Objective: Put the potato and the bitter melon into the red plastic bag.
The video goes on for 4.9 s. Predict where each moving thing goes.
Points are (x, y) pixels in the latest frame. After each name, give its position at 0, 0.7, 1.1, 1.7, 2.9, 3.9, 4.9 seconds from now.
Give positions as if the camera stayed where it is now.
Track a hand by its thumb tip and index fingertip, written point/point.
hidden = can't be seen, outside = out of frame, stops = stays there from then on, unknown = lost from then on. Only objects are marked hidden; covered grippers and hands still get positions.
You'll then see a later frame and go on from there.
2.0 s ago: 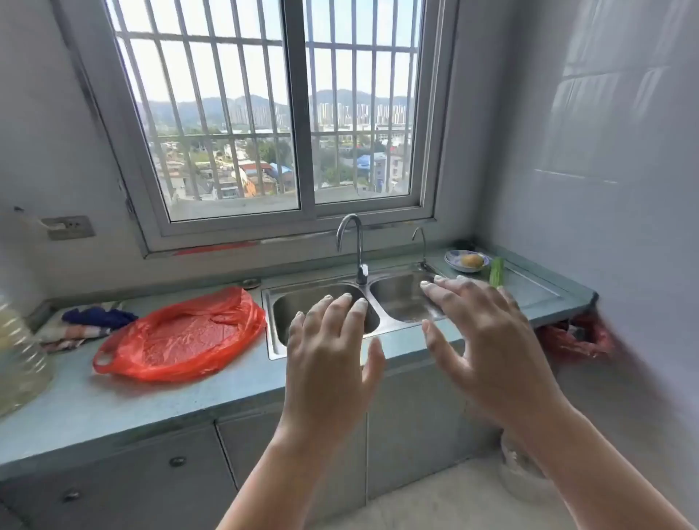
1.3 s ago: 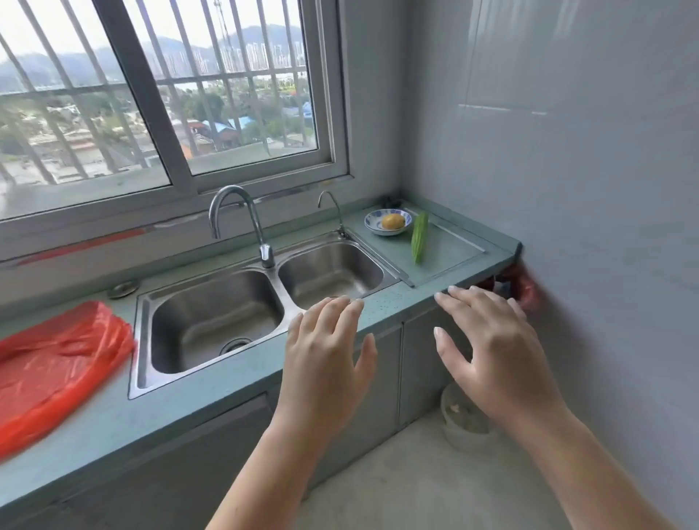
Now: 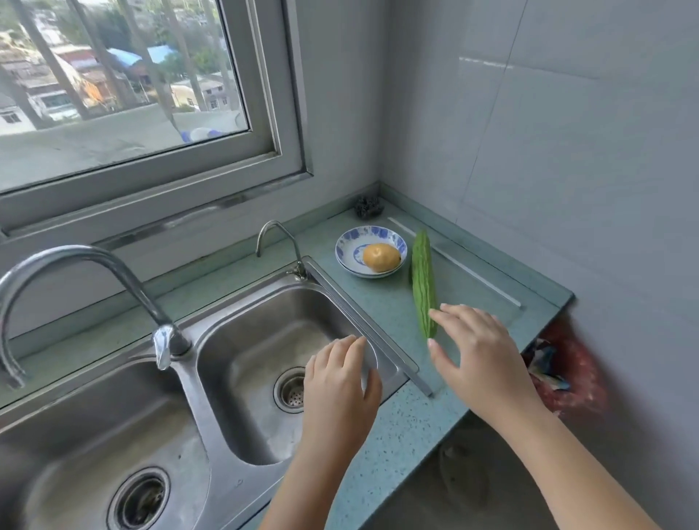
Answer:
yellow potato: (381, 257) (381, 257) (387, 254) (387, 252) (328, 292) hidden hidden
green bitter melon: (424, 284) (424, 284) (424, 284) (423, 281) (389, 292) outside outside
left hand: (371, 369)/(365, 347) (389, 256)/(383, 243) (396, 261)/(382, 243) (396, 262)/(381, 239) (352, 300)/(316, 288) outside unknown
right hand: (432, 338)/(432, 320) (425, 265)/(427, 251) (416, 265)/(421, 245) (411, 270)/(422, 247) (367, 290)/(369, 242) outside outside

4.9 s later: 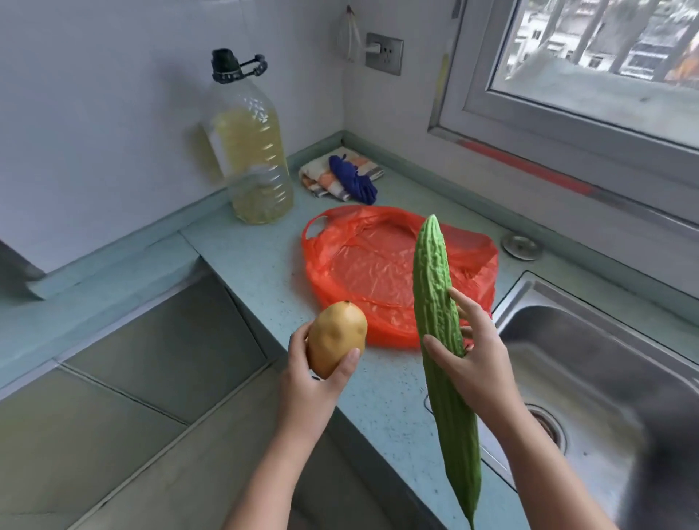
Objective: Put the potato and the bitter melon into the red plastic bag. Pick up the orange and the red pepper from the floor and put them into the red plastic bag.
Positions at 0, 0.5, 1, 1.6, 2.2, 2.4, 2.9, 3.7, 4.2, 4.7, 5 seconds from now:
yellow potato: (336, 338) (246, 260) (295, 229) (357, 221) (375, 235) (378, 240) (376, 236) (376, 236) (376, 236) hidden hidden
green bitter melon: (447, 366) (316, 288) (380, 254) (428, 255) (421, 248) (414, 245) (414, 245) (414, 245) (414, 245) hidden hidden
left hand: (360, 356)/(328, 321) (264, 278)/(252, 248) (307, 249)/(300, 216) (361, 240)/(360, 211) (372, 254)/(384, 224) (360, 265)/(381, 237) (366, 265)/(382, 231) (376, 282)/(401, 270) (349, 500)/(393, 504) outside unknown
right hand: (421, 337)/(443, 284) (304, 270)/(320, 228) (370, 259)/(378, 226) (413, 253)/(408, 228) (408, 272)/(423, 247) (398, 264)/(417, 250) (382, 260)/(404, 247) (380, 290)/(412, 294) outside unknown

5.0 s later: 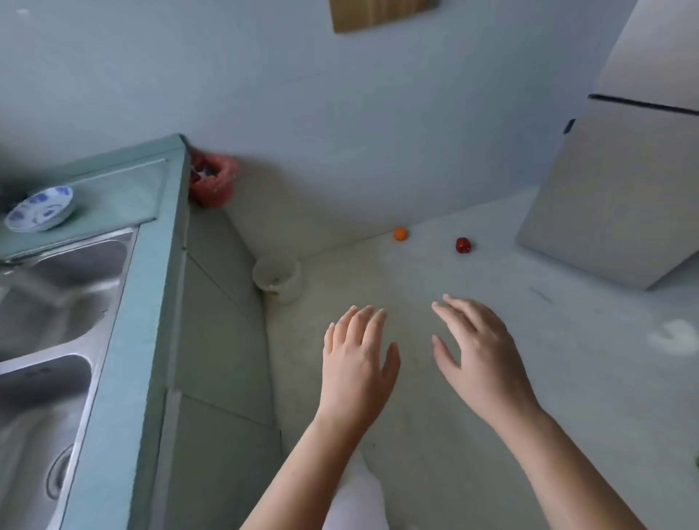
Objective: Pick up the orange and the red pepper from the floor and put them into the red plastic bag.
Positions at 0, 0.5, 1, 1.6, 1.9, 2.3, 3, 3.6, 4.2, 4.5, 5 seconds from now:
orange: (400, 234) (400, 234) (400, 234) (400, 234) (400, 234) (400, 234) (405, 234) (406, 240) (417, 242) (426, 234) (438, 208)
red bell pepper: (463, 245) (463, 245) (463, 245) (463, 245) (463, 245) (463, 245) (461, 244) (462, 248) (459, 250) (460, 241) (468, 209)
left hand: (391, 343)/(381, 315) (387, 212)/(383, 199) (413, 160)/(410, 153) (450, 126)/(447, 126) (441, 164)/(438, 165) (427, 205)/(422, 207) (409, 233)/(407, 229) (412, 239)/(407, 232) (423, 240)/(418, 233) (432, 232)/(428, 224) (444, 203)/(440, 195)
right hand: (440, 331)/(438, 306) (413, 210)/(416, 197) (440, 160)/(444, 151) (491, 132)/(494, 127) (473, 167)/(476, 164) (462, 211)/(466, 207) (455, 238)/(461, 235) (457, 245)/(462, 237) (453, 247)/(459, 240) (454, 236)/(462, 228) (460, 204)/(472, 194)

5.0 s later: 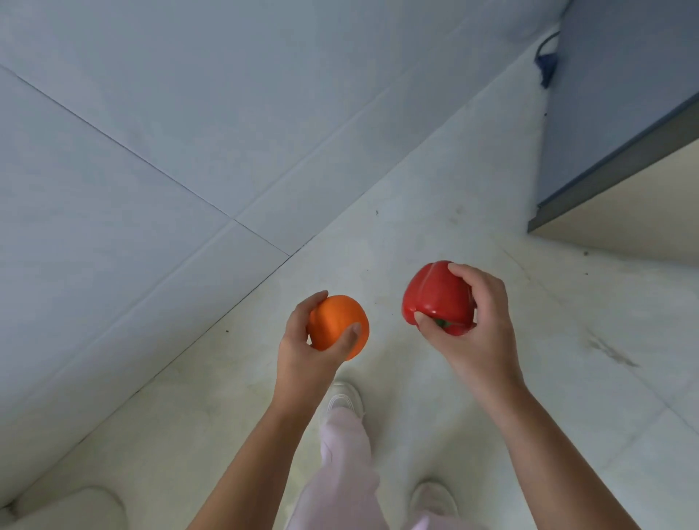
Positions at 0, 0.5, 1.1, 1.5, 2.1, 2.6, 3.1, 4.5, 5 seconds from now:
orange: (339, 327) outside hidden hidden hidden hidden hidden hidden hidden
red bell pepper: (439, 297) outside hidden hidden hidden hidden hidden hidden hidden
left hand: (355, 324)/(328, 290) outside/(301, 507) unknown

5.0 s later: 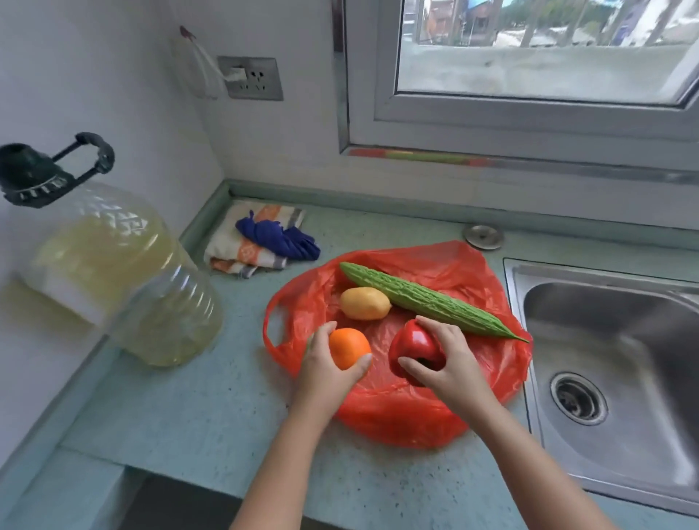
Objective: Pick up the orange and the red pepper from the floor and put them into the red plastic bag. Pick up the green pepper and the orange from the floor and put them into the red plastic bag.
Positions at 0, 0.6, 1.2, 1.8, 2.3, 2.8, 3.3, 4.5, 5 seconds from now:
orange: (348, 349) (348, 326) (344, 323) (348, 327) (348, 327) (348, 327) (348, 327) (348, 327) hidden
red bell pepper: (416, 351) (399, 331) (404, 325) (412, 322) (414, 319) (414, 319) (414, 319) (414, 319) hidden
left hand: (370, 354)/(337, 318) (367, 334)/(341, 303) (367, 328)/(337, 291) (372, 323)/(345, 287) (374, 319)/(356, 287) (368, 345)/(350, 323) (397, 430)/(359, 401) unknown
right hand: (398, 362)/(412, 316) (383, 328)/(395, 299) (398, 307)/(411, 292) (417, 300)/(424, 292) (421, 304)/(428, 294) (405, 335)/(404, 318) (431, 405)/(415, 374) unknown

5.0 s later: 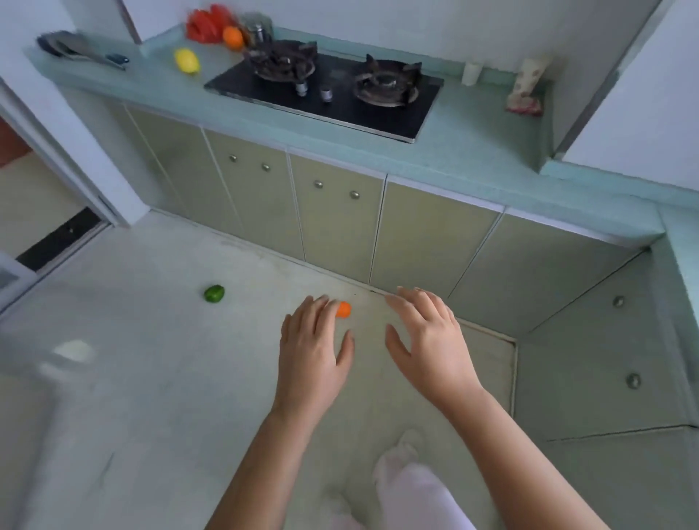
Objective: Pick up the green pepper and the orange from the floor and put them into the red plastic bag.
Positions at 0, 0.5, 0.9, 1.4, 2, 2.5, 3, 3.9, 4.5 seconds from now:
orange: (342, 309) (342, 309) (342, 309) (342, 309) (342, 309) (337, 310) (310, 297) (256, 284) (265, 279)
green bell pepper: (214, 293) (214, 293) (214, 293) (214, 293) (214, 293) (214, 293) (214, 293) (213, 294) (230, 274)
left hand: (347, 330)/(337, 304) (206, 308)/(197, 299) (199, 206)/(196, 201) (237, 227)/(237, 225) (273, 263)/(273, 262) (266, 280)/(265, 280) (254, 285)/(252, 285) (218, 299)/(206, 290) (236, 277)/(224, 270)
right hand: (392, 324)/(390, 301) (249, 282)/(252, 270) (237, 205)/(242, 200) (275, 232)/(281, 228) (323, 294)/(330, 288) (329, 310)/(337, 301) (303, 299)/(307, 289) (251, 287)/(251, 276) (258, 278)/(265, 268)

